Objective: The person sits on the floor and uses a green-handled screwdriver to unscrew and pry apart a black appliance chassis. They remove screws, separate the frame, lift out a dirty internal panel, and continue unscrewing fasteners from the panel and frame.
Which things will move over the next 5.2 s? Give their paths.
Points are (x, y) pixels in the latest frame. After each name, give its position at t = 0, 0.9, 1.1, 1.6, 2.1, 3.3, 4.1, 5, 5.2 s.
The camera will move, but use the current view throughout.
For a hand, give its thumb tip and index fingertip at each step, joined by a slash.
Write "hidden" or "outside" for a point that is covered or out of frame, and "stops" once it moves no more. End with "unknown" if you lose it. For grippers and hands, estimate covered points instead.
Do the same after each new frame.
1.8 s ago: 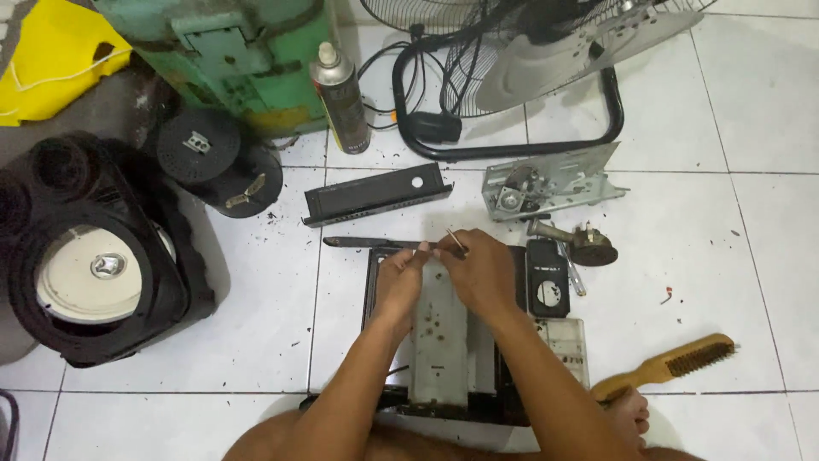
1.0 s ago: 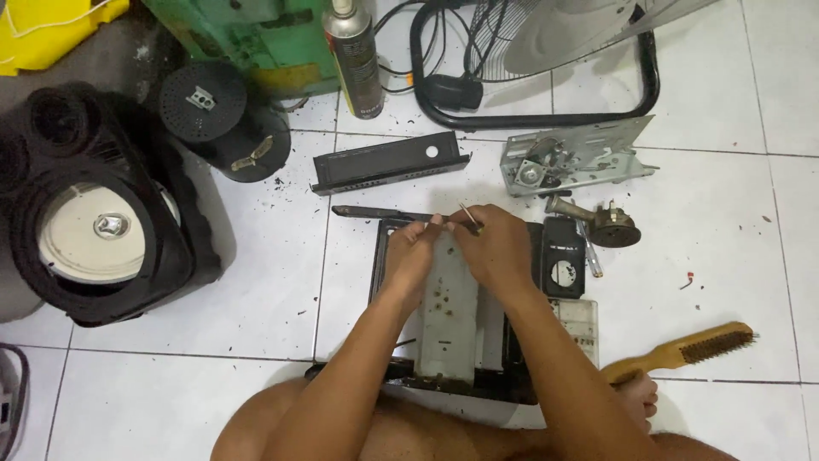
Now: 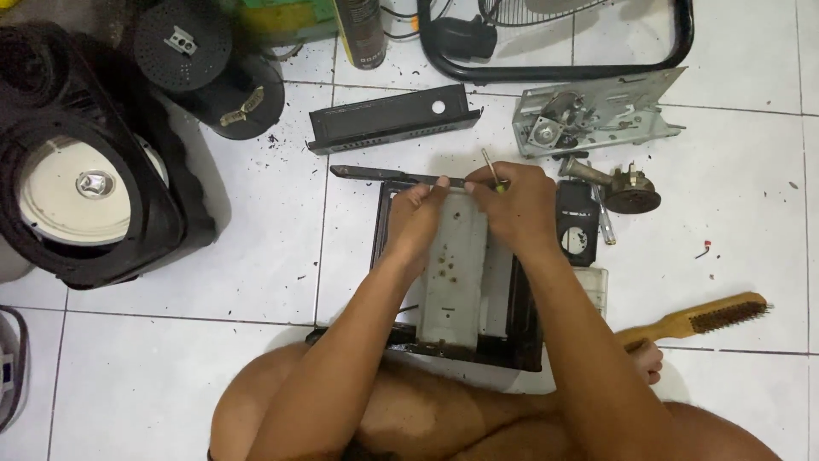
green-handled screwdriver: (498, 183) (482, 189) (479, 186) (482, 185) (482, 188) (502, 177) stops
right hand: (483, 186)/(475, 178) (470, 190)/(464, 185) (458, 193)/(457, 189) (463, 181)/(465, 185) (466, 182)/(461, 181) (477, 187)/(473, 184) stops

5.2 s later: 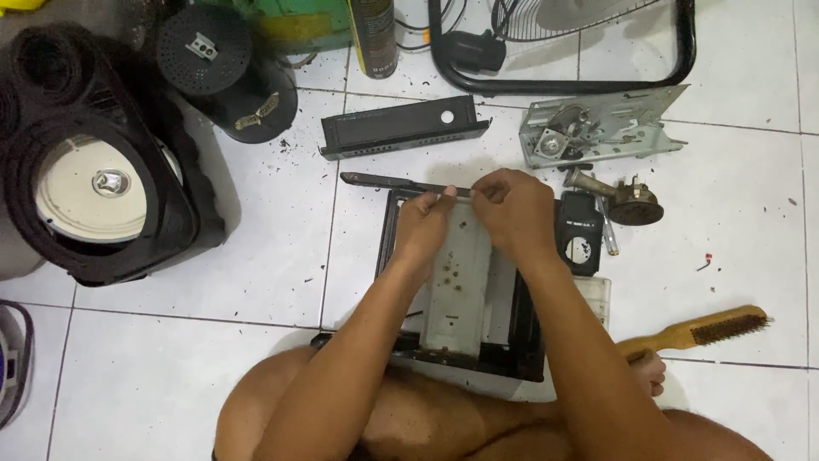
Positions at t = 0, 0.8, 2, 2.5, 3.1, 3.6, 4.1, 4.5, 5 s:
green-handled screwdriver: (504, 184) (508, 185) (496, 189) (489, 192) (514, 217) (534, 245) (536, 222) (548, 162) (518, 171)
right hand: (480, 196)/(479, 193) (476, 191)/(474, 189) (474, 196)/(473, 194) (472, 195)/(472, 195) (511, 189)/(490, 174) (507, 197)/(503, 191) (536, 183)/(513, 183) (525, 169)/(504, 168) (489, 174)/(493, 174)

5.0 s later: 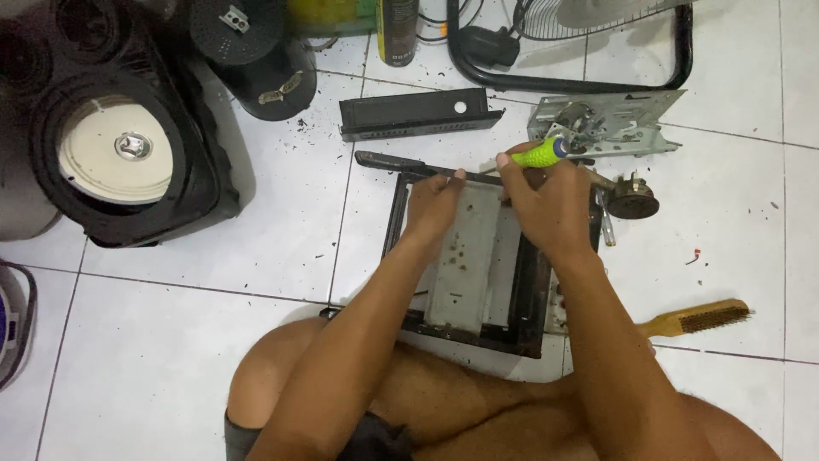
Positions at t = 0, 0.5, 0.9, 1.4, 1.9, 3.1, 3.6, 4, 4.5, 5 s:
green-handled screwdriver: (531, 156) (531, 154) (524, 155) (507, 151) (527, 140) (516, 183) (482, 208) (490, 198) (504, 194) (495, 210)
right hand: (504, 158)/(507, 159) (503, 154)/(504, 161) (499, 159)/(500, 162) (487, 167)/(494, 152) (505, 155)/(515, 142) (535, 177)/(546, 186) (493, 215)/(484, 206) (490, 204)/(479, 211) (498, 189)/(489, 196) (487, 213)/(486, 217)

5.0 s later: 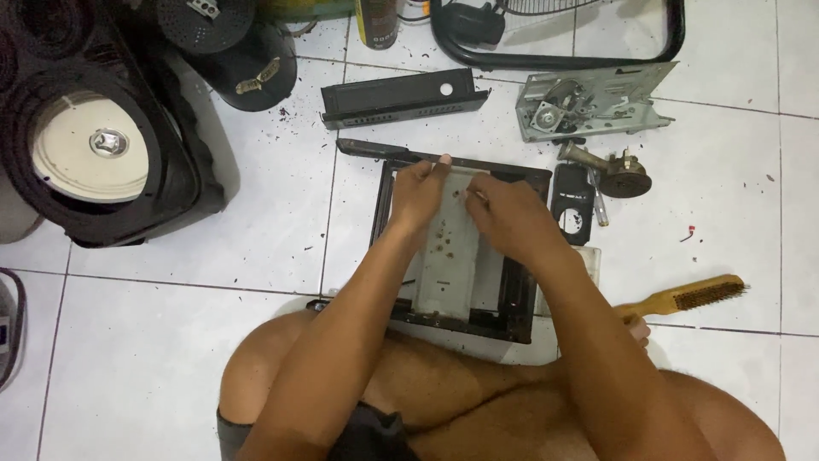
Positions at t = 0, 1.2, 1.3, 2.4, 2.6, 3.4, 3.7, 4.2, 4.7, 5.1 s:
green-handled screwdriver: (481, 193) (497, 162) (493, 159) (483, 156) (479, 156) (481, 153) (484, 156) (482, 155) (473, 152) (466, 157)
right hand: (473, 197)/(472, 201) (485, 163)/(476, 159) (479, 162)/(473, 157) (470, 158)/(466, 155) (470, 159)/(469, 156) (463, 159)/(464, 155) (469, 160)/(466, 156) stops

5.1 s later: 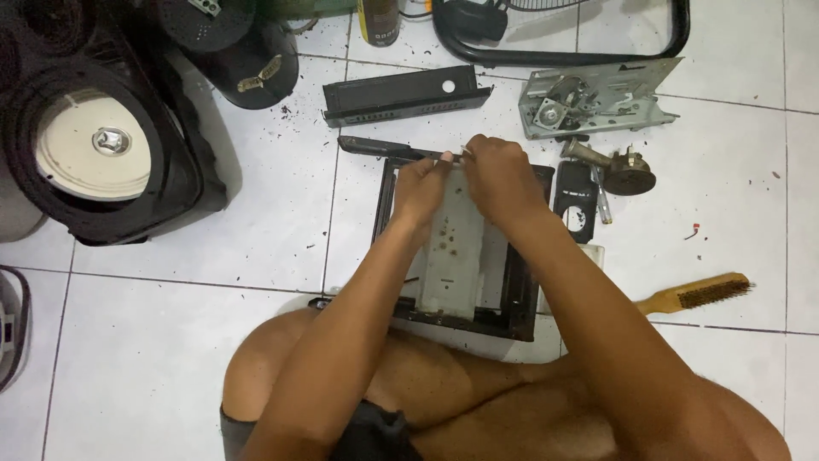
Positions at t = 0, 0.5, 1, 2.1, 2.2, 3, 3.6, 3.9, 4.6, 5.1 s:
green-handled screwdriver: (471, 154) (512, 176) (515, 205) (531, 146) (523, 145) (518, 139) (471, 135) (468, 141) hidden hidden
right hand: (476, 157)/(473, 159) (533, 136)/(511, 160) (519, 214)/(515, 197) (534, 153)/(533, 136) (527, 150)/(524, 133) (520, 144)/(515, 134) (473, 139)/(495, 139) (496, 148)/(484, 138) (482, 138)/(494, 129) (467, 138)/(489, 123)

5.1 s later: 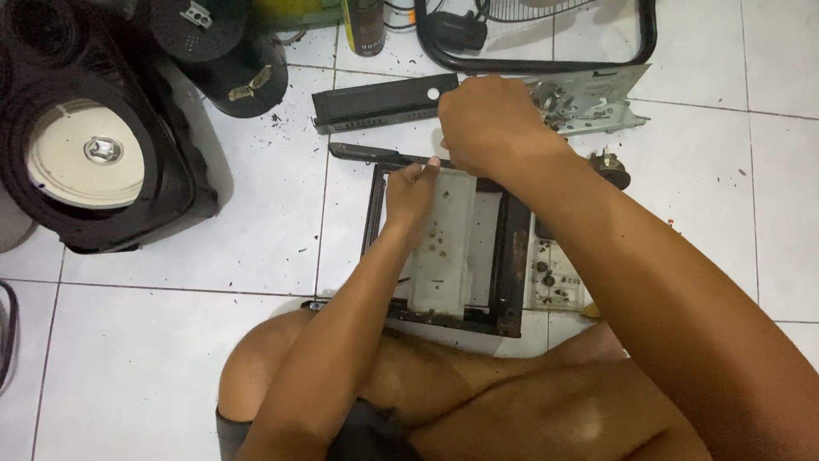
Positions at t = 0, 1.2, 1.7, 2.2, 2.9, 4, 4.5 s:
right hand: (454, 143)/(474, 129) (478, 153)/(478, 145) (478, 156)/(480, 145) (475, 156)/(479, 149) (476, 147)/(473, 136) (470, 157)/(474, 147) (461, 164)/(469, 148)

